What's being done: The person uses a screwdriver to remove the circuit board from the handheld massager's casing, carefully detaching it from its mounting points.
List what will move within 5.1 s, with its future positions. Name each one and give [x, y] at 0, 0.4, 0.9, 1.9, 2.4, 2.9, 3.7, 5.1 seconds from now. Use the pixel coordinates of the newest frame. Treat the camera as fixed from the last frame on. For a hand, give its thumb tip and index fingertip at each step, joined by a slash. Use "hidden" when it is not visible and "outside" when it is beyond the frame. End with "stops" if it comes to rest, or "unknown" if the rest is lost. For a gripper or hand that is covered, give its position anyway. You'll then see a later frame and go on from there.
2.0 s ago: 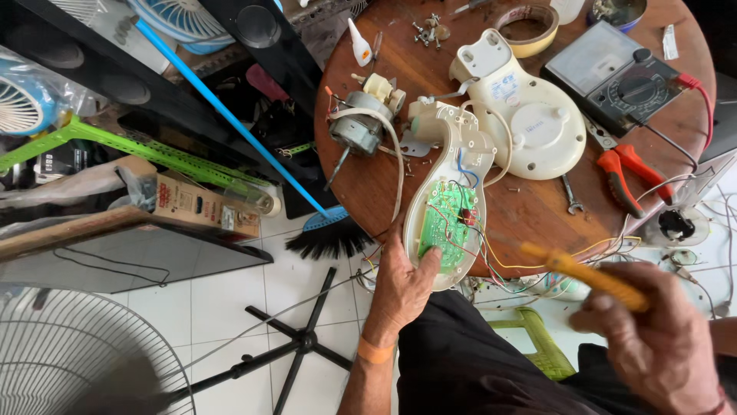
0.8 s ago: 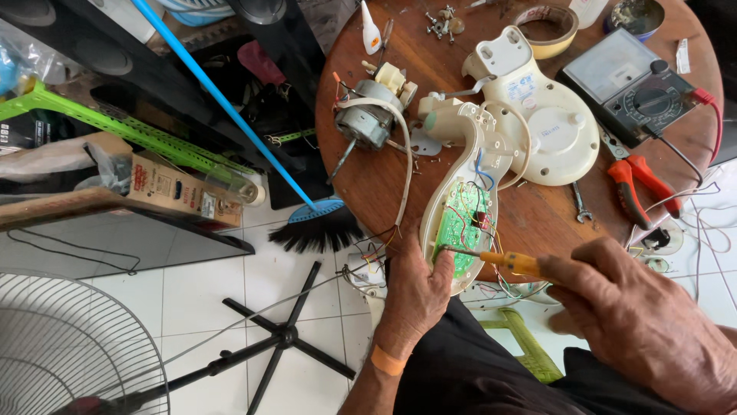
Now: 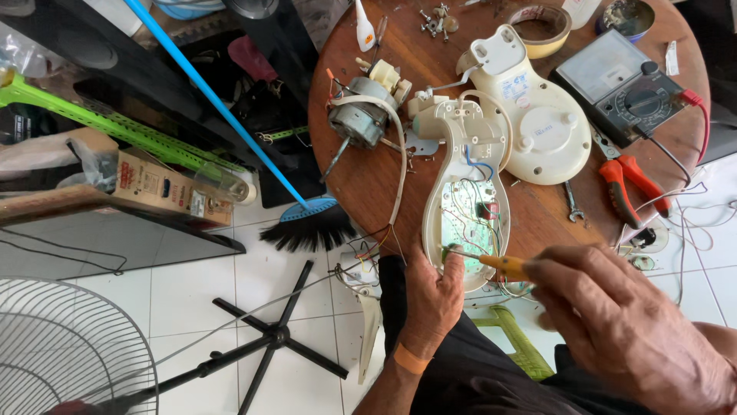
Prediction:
yellow-handled screwdriver: [509, 265] [507, 270] [509, 271] [514, 272] [511, 278] [508, 280] [504, 280] [517, 277]
left hand: [453, 247]/[436, 218] [453, 248]/[430, 220] [452, 248]/[432, 216] [454, 253]/[408, 218] [448, 256]/[452, 246] stops
right hand: [538, 300]/[528, 261] [538, 309]/[522, 273] [532, 297]/[532, 268] [523, 313]/[544, 259] [500, 321]/[531, 268] [523, 312]/[511, 284] [524, 310]/[517, 281] [544, 306]/[531, 275]

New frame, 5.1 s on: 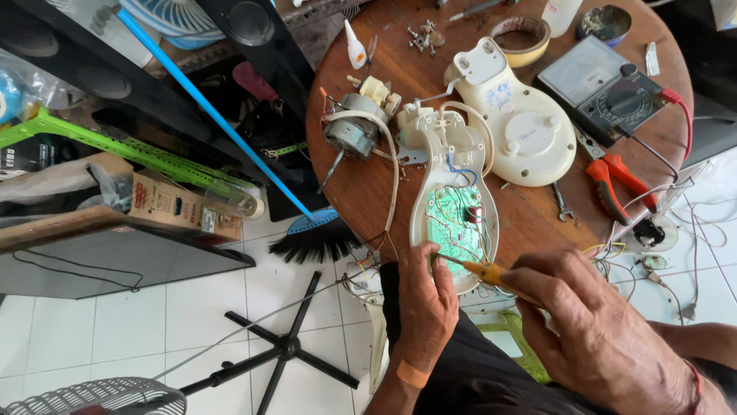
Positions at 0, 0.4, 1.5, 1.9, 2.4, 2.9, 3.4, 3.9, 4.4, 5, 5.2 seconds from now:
yellow-handled screwdriver: [493, 274] [497, 274] hidden hidden [686, 275] [593, 285] [572, 269] [568, 264] [562, 250] stops
green circuit board: [455, 228] [456, 228] [453, 213] [458, 225] stops
left hand: [439, 260]/[439, 248] [439, 258]/[440, 247] [450, 261]/[433, 227] [449, 261]/[438, 231] [465, 256]/[455, 241] [465, 257]/[460, 242] [456, 255]/[454, 239] [428, 255]/[434, 276] [443, 254]/[443, 233] [453, 256]/[455, 253] [451, 255]/[455, 252]
right hand: [521, 302]/[505, 272] [523, 303]/[523, 270] [448, 255]/[457, 247] [533, 215]/[537, 210] outside/[723, 253] [613, 303]/[642, 288] [584, 284]/[608, 275] [584, 281]/[607, 268] [573, 265]/[602, 256] [571, 260]/[597, 249] [575, 263]/[603, 253]

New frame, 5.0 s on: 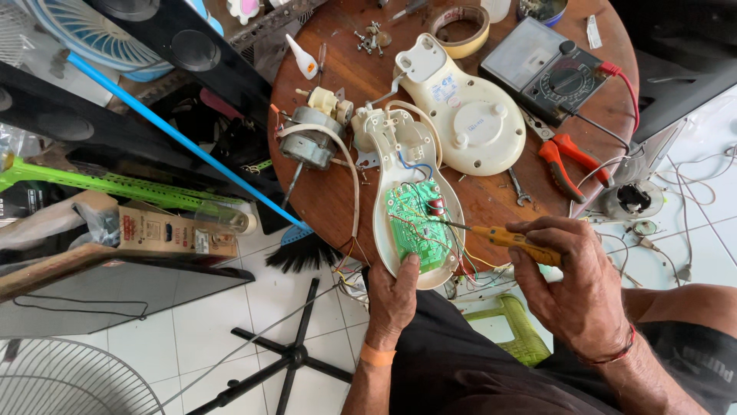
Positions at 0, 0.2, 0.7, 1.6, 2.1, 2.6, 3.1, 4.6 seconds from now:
yellow-handled screwdriver: [502, 236] [505, 237] [500, 235] [500, 228] [499, 223] [498, 225] [495, 225] [499, 219]
right hand: [516, 249]/[535, 237] [518, 253]/[540, 240] [510, 249]/[531, 236] [519, 244]/[550, 216] [508, 241]/[548, 225] [506, 255]/[524, 209] [511, 249]/[502, 215] [519, 230]/[512, 199]

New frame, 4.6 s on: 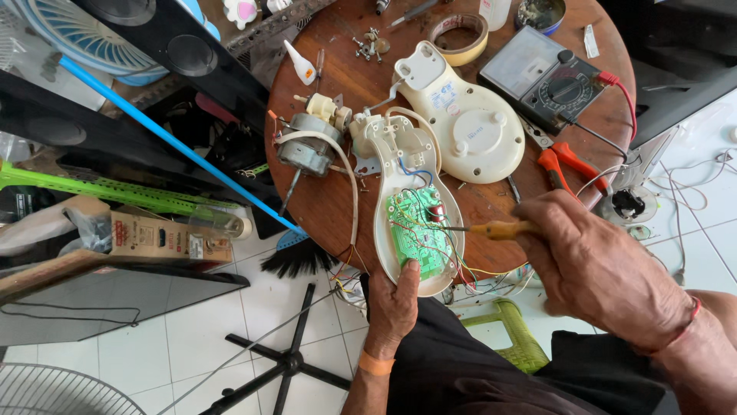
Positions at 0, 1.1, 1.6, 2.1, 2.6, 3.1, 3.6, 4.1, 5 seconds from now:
yellow-handled screwdriver: [502, 231] [501, 226] [504, 230] [502, 226] [535, 217] [570, 217] [604, 230] [644, 231] [507, 211]
left hand: [413, 262]/[416, 258] [414, 261]/[418, 255] [414, 261]/[422, 261] [414, 260]/[416, 253] [413, 259]/[417, 249] [418, 270]/[366, 244] [510, 209]/[513, 219] [503, 197]/[502, 216] [403, 238]/[380, 196]
right hand: [522, 242]/[515, 210] [521, 226]/[526, 205] [519, 245]/[531, 203] [523, 235]/[526, 209] [564, 224]/[576, 202] [599, 230]/[622, 214] [635, 242]/[657, 226] [674, 244]/[698, 232] [525, 229]/[549, 201]

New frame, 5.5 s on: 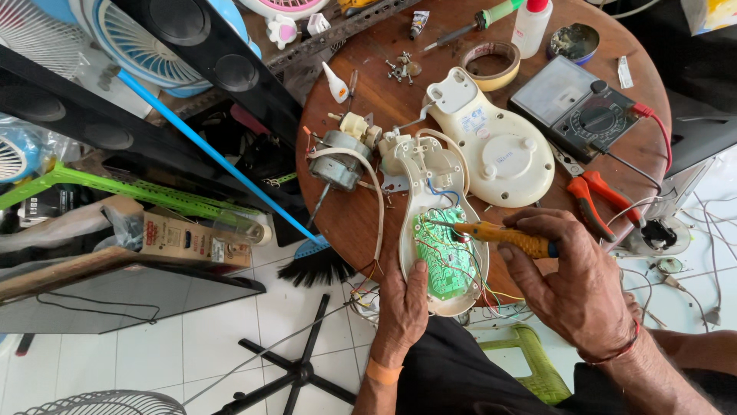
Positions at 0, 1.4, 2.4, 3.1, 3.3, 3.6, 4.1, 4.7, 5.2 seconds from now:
yellow-handled screwdriver: [493, 233] [459, 229] [467, 225] [463, 222] [449, 228] [457, 223] [441, 237] [452, 229] [461, 224]
left hand: [419, 261]/[401, 222] [414, 266]/[409, 237] [414, 266]/[405, 236] [414, 266]/[404, 233] [413, 266]/[410, 240] [412, 267]/[406, 237] stops
right hand: [505, 250]/[528, 222] [521, 250]/[446, 228] [487, 247]/[526, 219] [465, 245]/[492, 206] [468, 242]/[447, 225] [459, 229]/[511, 230] [457, 259]/[437, 236] [475, 248]/[445, 223] [465, 247]/[486, 210]

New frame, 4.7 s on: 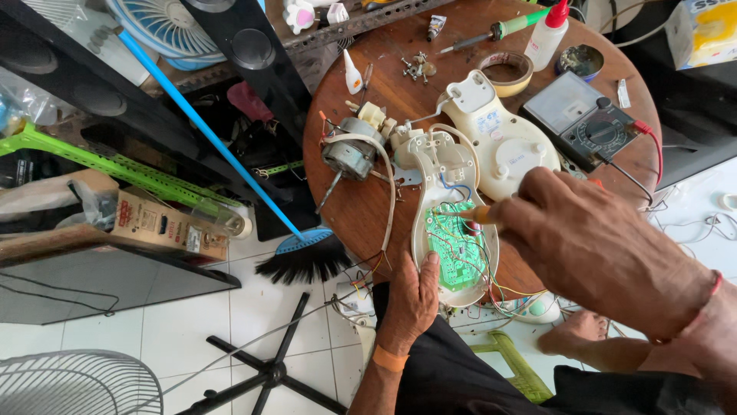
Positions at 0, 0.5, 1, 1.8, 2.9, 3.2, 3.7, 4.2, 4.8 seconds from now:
yellow-handled screwdriver: [484, 214] [493, 210] [491, 209] [484, 211] hidden hidden hidden [598, 310] [534, 333]
left hand: [433, 254]/[423, 227] [432, 254]/[423, 225] [433, 254]/[426, 233] [433, 253]/[427, 229] [437, 246]/[412, 207] [438, 252]/[414, 216] [435, 255]/[413, 224] [434, 248]/[408, 214] [429, 248]/[411, 216]
right hand: [506, 233]/[476, 209] [497, 232]/[519, 198] [495, 215]/[532, 210] [502, 225]/[475, 209] [461, 220]/[461, 222] [447, 213]/[456, 218] [540, 205]/[550, 197] [532, 245]/[530, 228] [483, 262]/[486, 233]

